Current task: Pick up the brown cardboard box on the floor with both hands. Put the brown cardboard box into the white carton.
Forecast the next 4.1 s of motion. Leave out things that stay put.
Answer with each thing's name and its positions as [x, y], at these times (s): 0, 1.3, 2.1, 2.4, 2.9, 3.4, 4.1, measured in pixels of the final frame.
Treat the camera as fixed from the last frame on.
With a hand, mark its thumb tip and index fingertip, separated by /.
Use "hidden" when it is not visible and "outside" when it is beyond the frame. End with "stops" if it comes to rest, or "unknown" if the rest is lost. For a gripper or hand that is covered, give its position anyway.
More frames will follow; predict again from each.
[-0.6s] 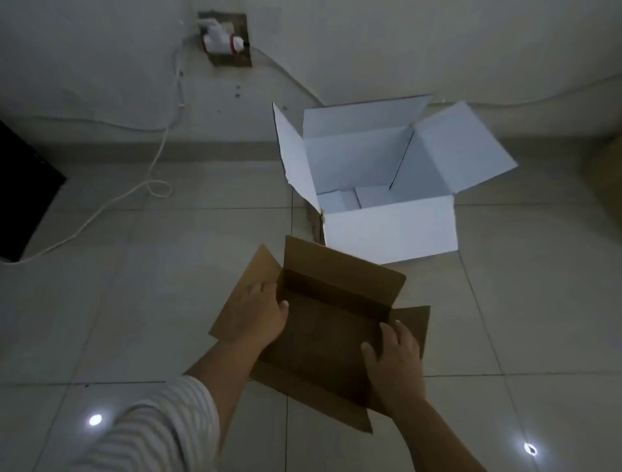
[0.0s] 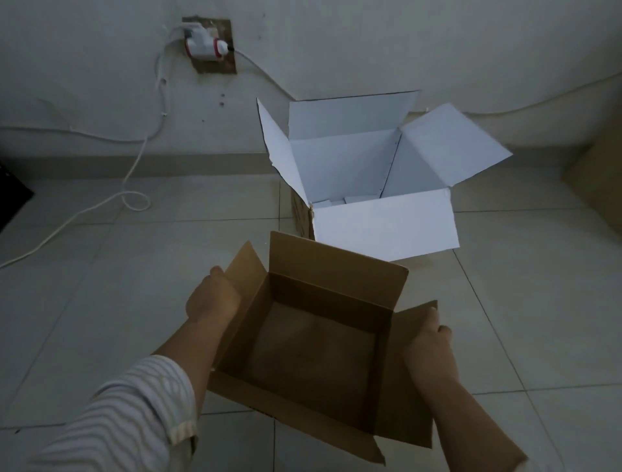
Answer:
brown cardboard box: [316, 346] [455, 26] [429, 41] [406, 79] [383, 151] [372, 174] [376, 169]
white carton: [367, 190] [367, 190] [367, 190] [367, 190] [367, 190] [367, 190] [378, 177]
left hand: [227, 288]/[217, 273] outside [323, 11]/[320, 28] [321, 58]/[318, 71] [318, 143]/[317, 152] [317, 184]/[311, 172] [373, 192]/[356, 201]
right hand: [419, 344]/[432, 311] outside [505, 11]/[494, 14] [468, 53]/[459, 54] [431, 127]/[426, 126] [417, 169]/[409, 160] [398, 188]/[393, 195]

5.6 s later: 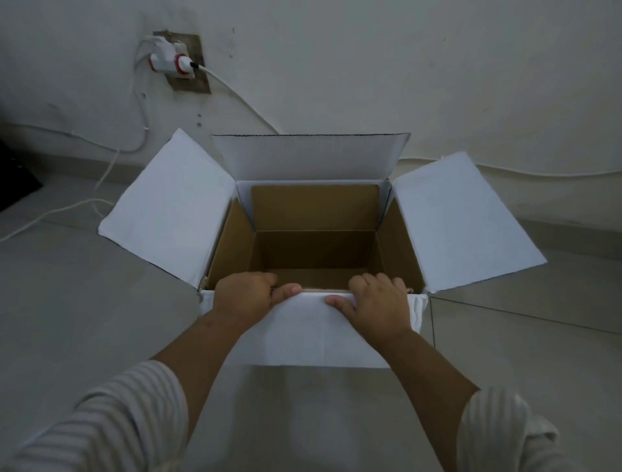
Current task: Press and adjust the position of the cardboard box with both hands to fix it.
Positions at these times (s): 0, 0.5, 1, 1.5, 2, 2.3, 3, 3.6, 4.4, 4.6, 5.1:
brown cardboard box: [315, 245] [415, 263] [481, 263] [511, 250] [514, 246] [505, 245] [611, 246] outside outside outside outside
white carton: [315, 258] [414, 276] [480, 277] [509, 261] [512, 259] [505, 258] [609, 258] outside outside outside outside
left hand: [297, 288]/[271, 297] [390, 304]/[372, 306] [452, 303]/[433, 305] [482, 291]/[461, 292] [485, 293]/[467, 297] [486, 292]/[468, 295] [591, 287]/[566, 288] outside outside outside outside
right hand: [329, 293]/[351, 294] [437, 319]/[453, 318] [506, 320]/[521, 324] [536, 301]/[541, 306] [535, 302]/[542, 310] [531, 302]/[551, 312] outside outside outside outside outside

